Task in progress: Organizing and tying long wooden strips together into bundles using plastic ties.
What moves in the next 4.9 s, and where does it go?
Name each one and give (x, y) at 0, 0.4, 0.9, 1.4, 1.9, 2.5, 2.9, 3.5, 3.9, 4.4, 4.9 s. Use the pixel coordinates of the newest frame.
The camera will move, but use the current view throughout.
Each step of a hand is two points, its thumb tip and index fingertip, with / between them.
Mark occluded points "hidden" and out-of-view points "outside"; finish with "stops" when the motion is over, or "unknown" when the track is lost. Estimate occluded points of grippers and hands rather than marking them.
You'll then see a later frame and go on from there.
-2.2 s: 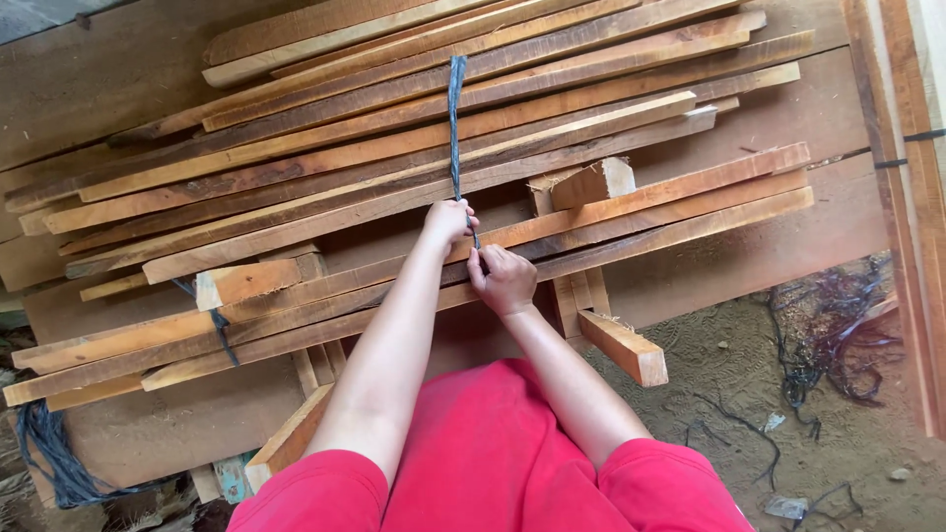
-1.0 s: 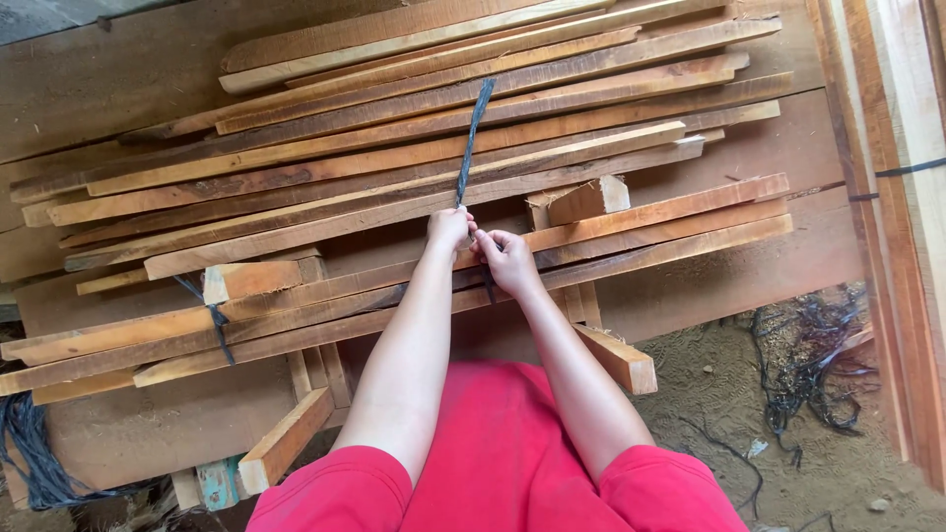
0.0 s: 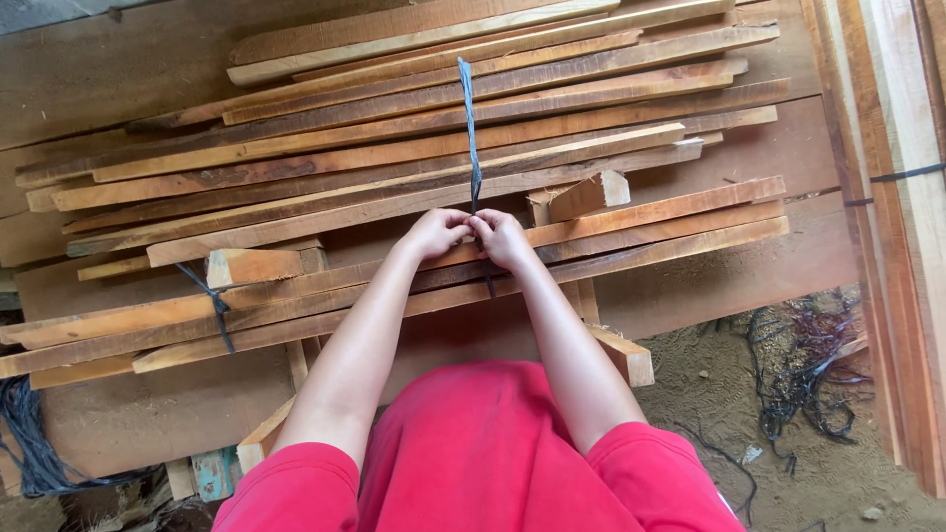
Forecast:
blue-black plastic tie: (475, 204) (487, 208) (491, 212) (489, 225) (487, 219) (489, 217) (488, 209) (484, 238) stops
left hand: (473, 234)/(479, 229) (477, 232)/(478, 226) (478, 230)/(479, 229) (477, 230)/(479, 230) (476, 225)/(477, 226) (485, 223)/(486, 230) (479, 212)/(481, 224) (478, 210)/(479, 220) (476, 204)/(481, 217) stops
right hand: (472, 219)/(465, 226) (479, 216)/(478, 227) (484, 229)/(481, 219) (484, 235)/(488, 238) (484, 228)/(489, 222) (487, 224)/(489, 222) (476, 225)/(493, 227) (481, 253)/(489, 257) (485, 253)/(491, 258) (487, 248)/(485, 248) (494, 249)/(489, 259)

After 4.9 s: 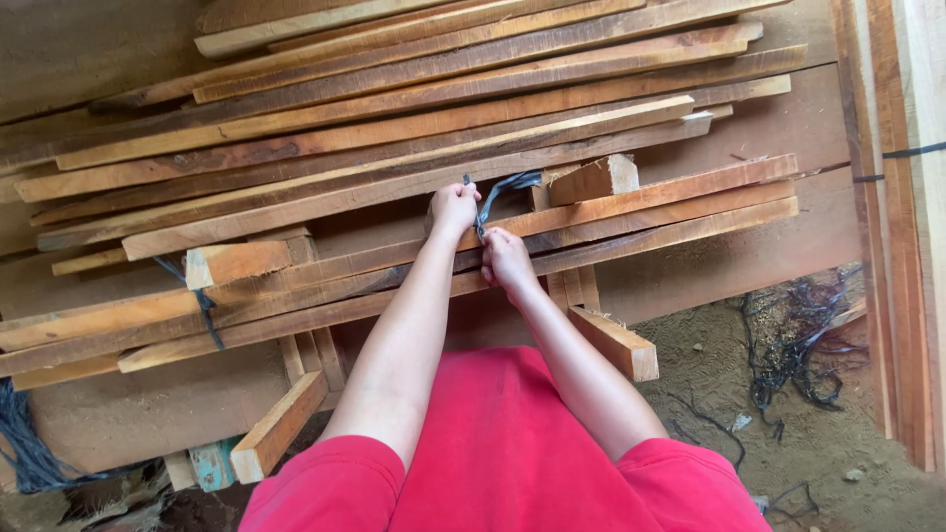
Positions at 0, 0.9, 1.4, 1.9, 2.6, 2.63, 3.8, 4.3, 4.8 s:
bundle of long wooden strips: (426, 266) (426, 266) (426, 266) (426, 266) (401, 267) (400, 267) (397, 304) (403, 314) (407, 317)
blue-black plastic tie: (480, 225) (483, 222) (477, 228) (492, 195) (496, 201) (496, 200) (520, 286) (539, 309) (536, 312)
left hand: (475, 183)/(478, 198) (471, 184)/(475, 198) (471, 173)/(475, 187) (392, 245)/(367, 227) (386, 249)/(377, 238) (385, 249)/(377, 239) (402, 330)/(372, 291) (401, 338)/(373, 292) (408, 336)/(375, 298)
right hand: (490, 232)/(485, 244) (490, 233)/(478, 235) (489, 240)/(486, 236) (458, 237)/(467, 220) (414, 264)/(432, 222) (415, 265)/(433, 225) (426, 331)/(440, 271) (440, 340)/(442, 289) (438, 338)/(440, 287)

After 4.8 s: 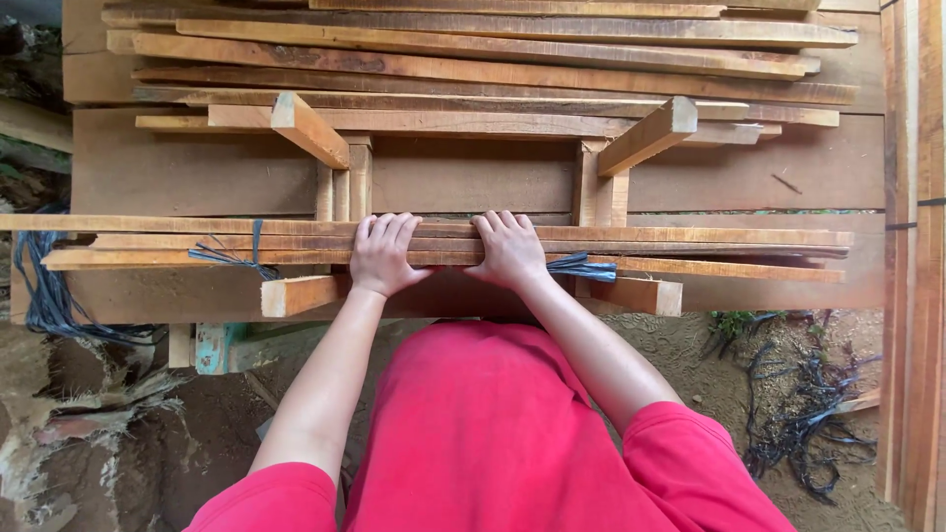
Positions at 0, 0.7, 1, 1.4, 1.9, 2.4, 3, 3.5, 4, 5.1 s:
bundle of long wooden strips: (439, 245) (444, 243) (442, 246) (434, 248) (431, 247) (440, 243) (443, 206) (432, 213) (434, 235) (444, 241)
blue-black plastic tie: (563, 266) (568, 266) (564, 271) (559, 276) (562, 275) (576, 276) (584, 179) (543, 203) (558, 204) (529, 212)
left hand: (434, 267)/(415, 218) (438, 268)/(417, 218) (436, 271)/(419, 219) (442, 272)/(420, 222) (404, 248)/(401, 248) (377, 247)/(407, 239) (382, 207)/(400, 215) (380, 212)/(395, 228) (351, 236)/(373, 238) (341, 249)/(367, 245)
right hand: (464, 272)/(478, 223) (469, 271)/(479, 220) (466, 272)/(479, 222) (465, 274)/(477, 226) (465, 271)/(477, 218) (478, 271)/(494, 214) (478, 195)/(492, 171) (470, 187)/(483, 189) (463, 253)/(482, 181) (537, 233)/(546, 211)

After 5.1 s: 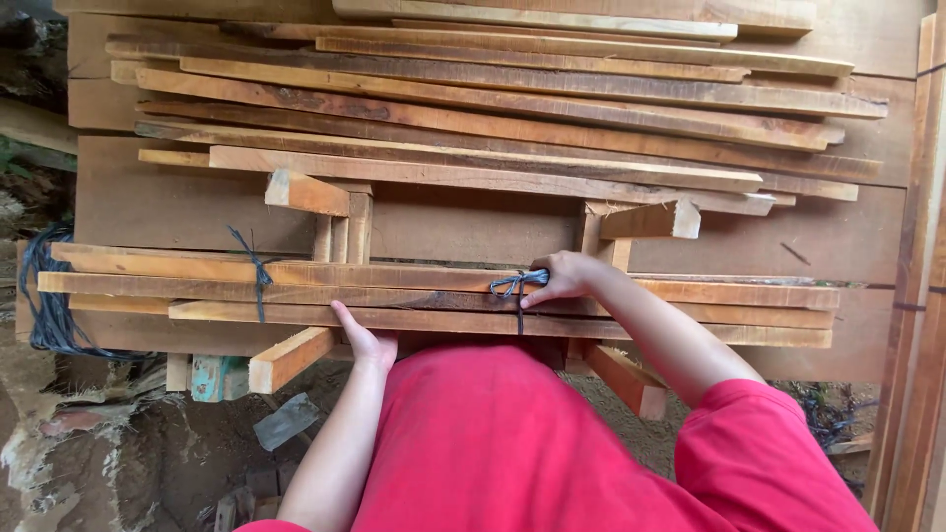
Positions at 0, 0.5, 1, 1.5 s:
bundle of long wooden strips: (436, 299) (444, 287) (453, 288) (505, 351)
blue-black plastic tie: (522, 281) (528, 273) (547, 265) (710, 386)
left hand: (331, 305)/(360, 291) (339, 293)/(369, 282) (328, 301)/(349, 301) (357, 356)/(408, 292)
right hand: (528, 306)/(541, 277) (533, 297)/(534, 273) (555, 299)/(567, 272) (698, 430)/(726, 344)

